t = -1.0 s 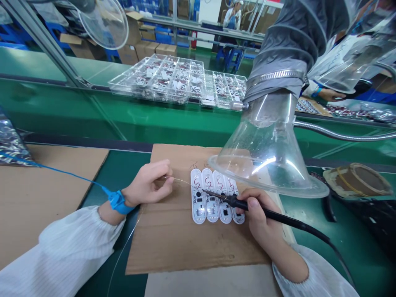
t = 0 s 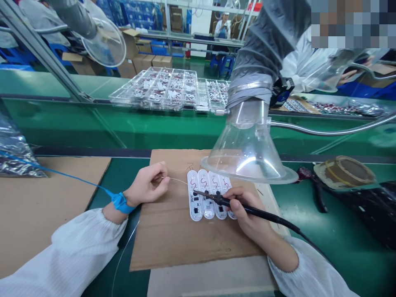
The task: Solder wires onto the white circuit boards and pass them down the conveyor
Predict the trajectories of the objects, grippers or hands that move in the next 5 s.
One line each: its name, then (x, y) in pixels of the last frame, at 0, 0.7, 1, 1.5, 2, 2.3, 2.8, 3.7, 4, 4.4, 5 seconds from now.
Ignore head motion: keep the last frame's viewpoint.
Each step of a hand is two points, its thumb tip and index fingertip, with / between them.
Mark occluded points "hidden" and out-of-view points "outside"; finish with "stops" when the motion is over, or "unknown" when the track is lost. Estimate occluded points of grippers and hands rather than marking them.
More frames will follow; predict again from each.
black soldering iron: (241, 207) (307, 257) (300, 254) (298, 254) (293, 253) (291, 253) (290, 254) (280, 251) (278, 251) (276, 250) (274, 251)
thin solder wire: (170, 178) (218, 206) (218, 206) (219, 208) (219, 208) (218, 209) (218, 210) (210, 208) stops
left hand: (167, 177)/(164, 182) (218, 204)/(220, 209) (217, 204)/(219, 209) (219, 207)/(221, 210) (220, 208)/(221, 212) (220, 209)/(220, 212) (218, 210)/(219, 214) (212, 209)/(211, 214) stops
right hand: (230, 199)/(224, 198) (295, 243)/(287, 243) (285, 241)/(281, 241) (284, 242)/(279, 241) (279, 241)/(276, 240) (277, 242)/(274, 240) (276, 244)/(273, 241) (267, 240)/(263, 238) (265, 240)/(262, 239) (263, 240)/(259, 238) (260, 242)/(257, 238)

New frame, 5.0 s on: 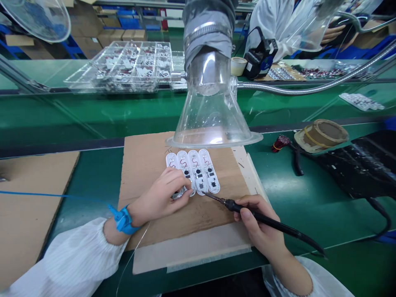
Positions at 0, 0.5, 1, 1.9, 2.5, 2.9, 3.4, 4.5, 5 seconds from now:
black soldering iron: (251, 213) (253, 205) (241, 205) (238, 206) (237, 206) (236, 208) (239, 207) (229, 210) (226, 210)
thin solder wire: (188, 187) (168, 181) (174, 186) (176, 188) (176, 190) (176, 190) (171, 184) (161, 185) (160, 185)
left hand: (190, 188)/(189, 192) (171, 182)/(173, 184) (174, 187)/(177, 189) (177, 189)/(180, 191) (177, 191)/(180, 193) (176, 193)/(179, 195) (172, 185)/(176, 188) (164, 189)/(164, 192) (163, 190)/(165, 193)
right hand: (238, 208)/(236, 205) (245, 199)/(239, 198) (234, 199)/(230, 200) (230, 201)/(227, 200) (228, 203)/(225, 200) (225, 205)/(223, 201) (230, 201)/(227, 200) (220, 205)/(217, 204) (218, 207)/(215, 204)

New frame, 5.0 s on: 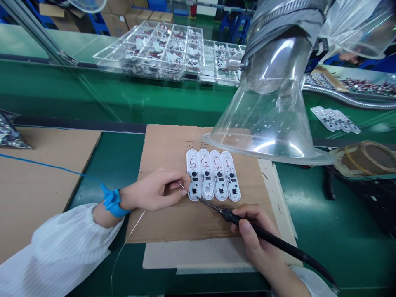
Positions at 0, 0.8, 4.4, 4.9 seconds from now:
brown cardboard sheet with red writing: (200, 183) (200, 183) (200, 183) (179, 160)

